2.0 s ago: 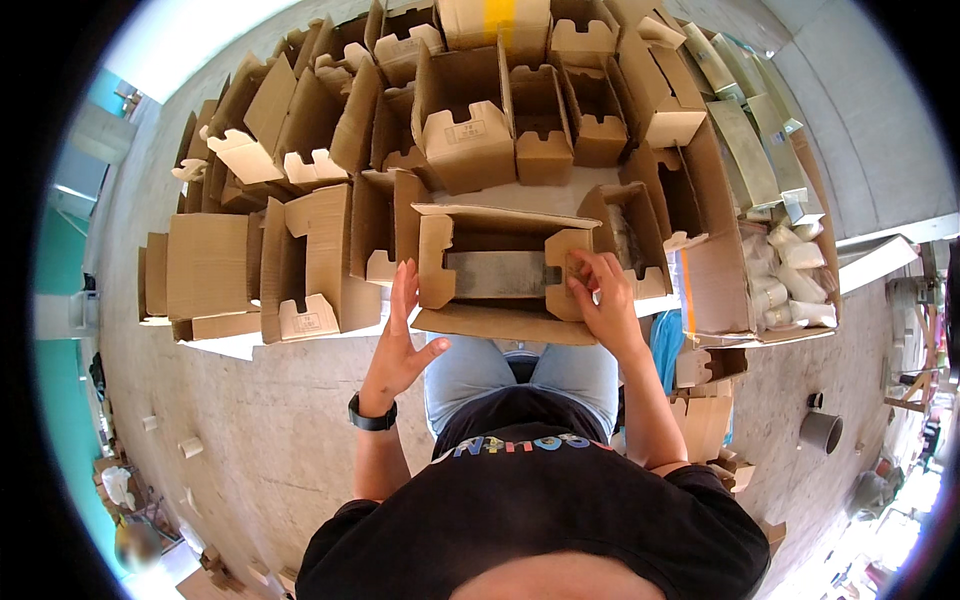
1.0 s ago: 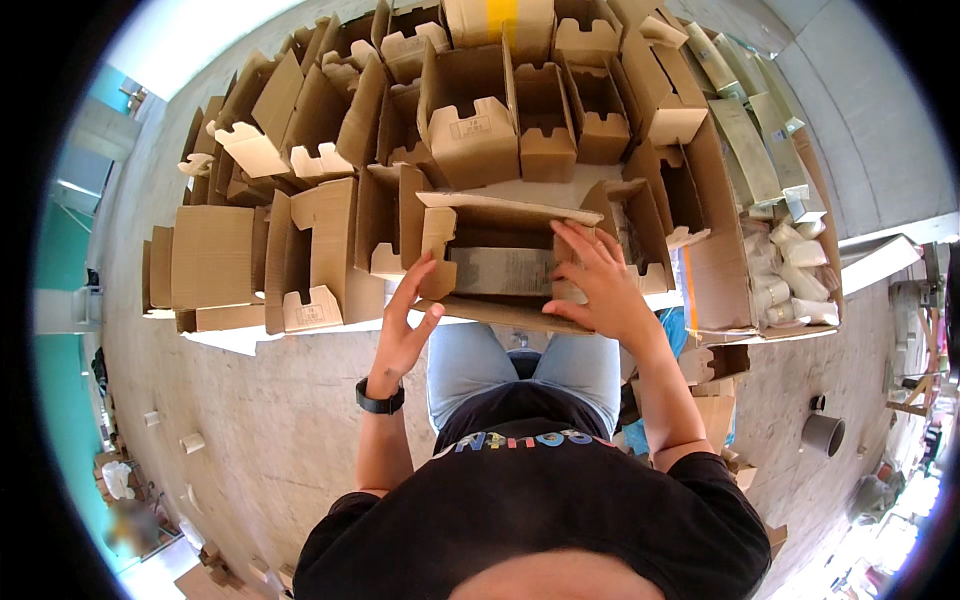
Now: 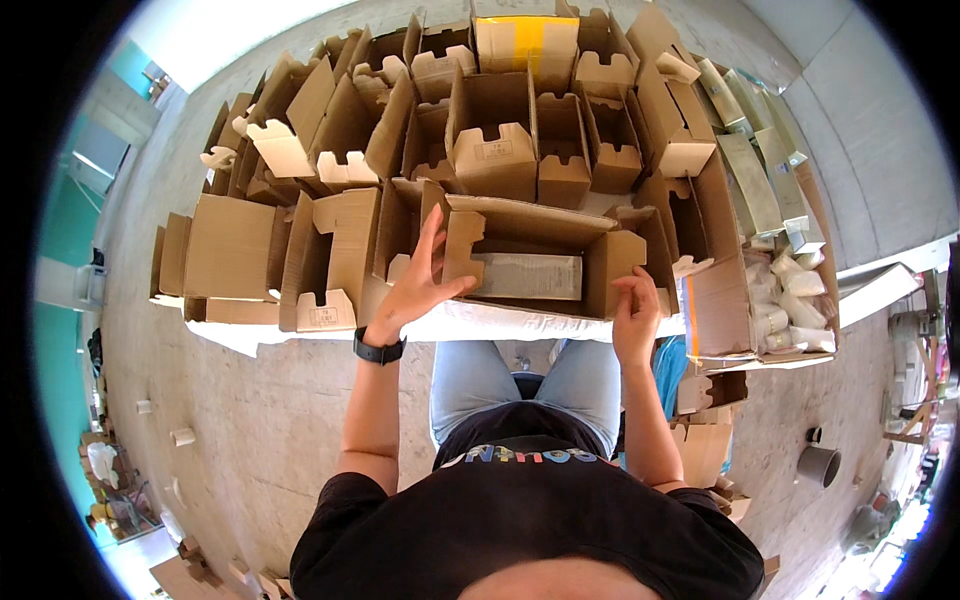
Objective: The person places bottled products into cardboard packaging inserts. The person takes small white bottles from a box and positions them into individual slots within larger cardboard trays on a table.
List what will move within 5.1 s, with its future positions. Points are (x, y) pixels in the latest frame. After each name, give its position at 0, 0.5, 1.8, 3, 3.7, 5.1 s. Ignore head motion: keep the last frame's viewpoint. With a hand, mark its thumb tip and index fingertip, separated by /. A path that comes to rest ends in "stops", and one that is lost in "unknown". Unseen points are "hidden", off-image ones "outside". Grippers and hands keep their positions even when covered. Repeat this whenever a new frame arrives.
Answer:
large open cardboard box with a silver package: (537, 261) (539, 266) (528, 258) (521, 267) (499, 257) (448, 254)
small empty cardboard box: (403, 226) (403, 226) (403, 226) (403, 226) (403, 226) (192, 353)
left hand: (470, 283)/(440, 207) (472, 272)/(455, 193) (429, 271)/(454, 240) (524, 340)/(498, 313) (450, 302)/(446, 271) (253, 375)/(237, 380)
right hand: (627, 289)/(619, 284) (629, 300)/(619, 293) (583, 332)/(602, 290) (567, 275)/(572, 221) (534, 325)/(561, 282) (508, 329)/(516, 259)

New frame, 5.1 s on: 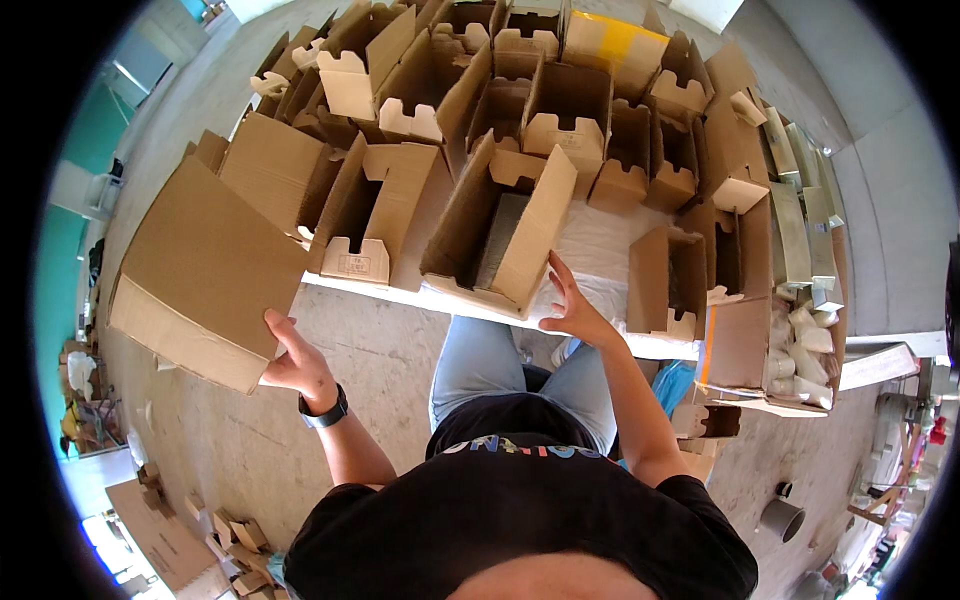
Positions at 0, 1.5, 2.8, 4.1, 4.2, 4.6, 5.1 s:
large open cardboard box with a silver package: (499, 229) (449, 223) stops
small empty cardboard box: (207, 273) (593, 284) (588, 283) (584, 263) (586, 264) (580, 259) (577, 257)
left hand: (269, 311)/(248, 312) (533, 325)/(552, 298) (529, 307)/(554, 283) (536, 285)/(531, 247) (539, 285)/(528, 245) (541, 285)/(498, 238) (533, 280)/(490, 232)
right hand: (539, 317)/(557, 251) (602, 358)/(602, 340) (592, 330)/(604, 314) (587, 310)/(602, 292) (586, 310)/(601, 293) (579, 309)/(596, 287) (583, 334)/(595, 303)

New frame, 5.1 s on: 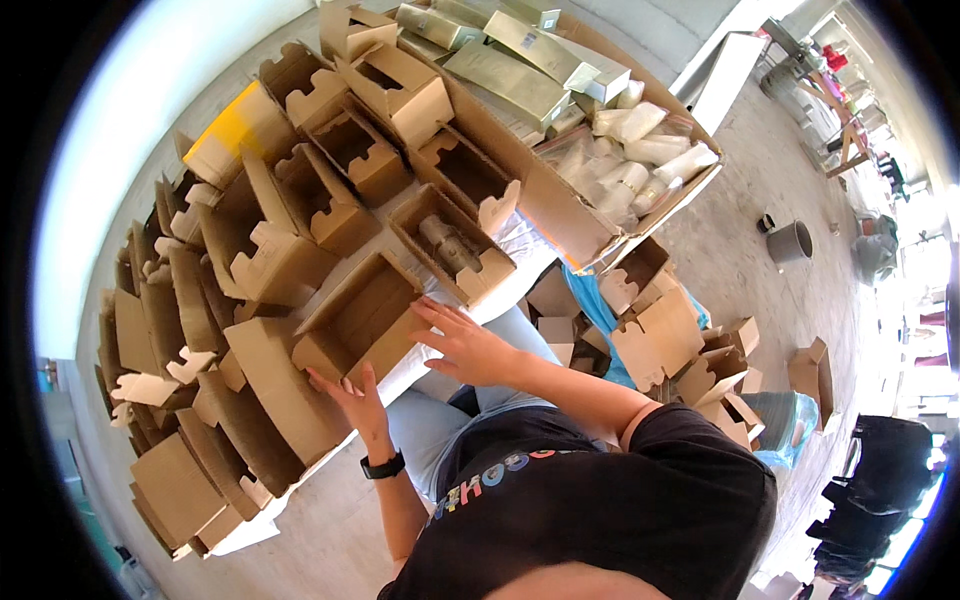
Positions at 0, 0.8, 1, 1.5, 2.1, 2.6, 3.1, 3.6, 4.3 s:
small empty cardboard box: (362, 319) (367, 319) (364, 320) (364, 319) (364, 318) (353, 305) (357, 306) (350, 302) (361, 303)
white bottle in a clear plastic bag: (588, 172) (588, 172) (588, 172) (589, 171) (624, 162) (640, 153) (516, 233) (513, 271) (564, 256)
left hand: (364, 363)/(307, 366) (363, 362)/(308, 366) (362, 362)/(304, 365) (362, 362)/(307, 366) (362, 362)/(309, 366) (340, 346)/(287, 350) (376, 341)/(311, 321) (353, 345)/(340, 325) (369, 348)/(320, 333)
right hand: (429, 363)/(410, 335) (628, 173)/(638, 167) (612, 172)/(636, 162) (592, 200)/(589, 145) (651, 129)/(643, 124) (680, 124)/(672, 120) (556, 188)/(530, 183) (544, 234)/(523, 236) (627, 237)/(606, 232)

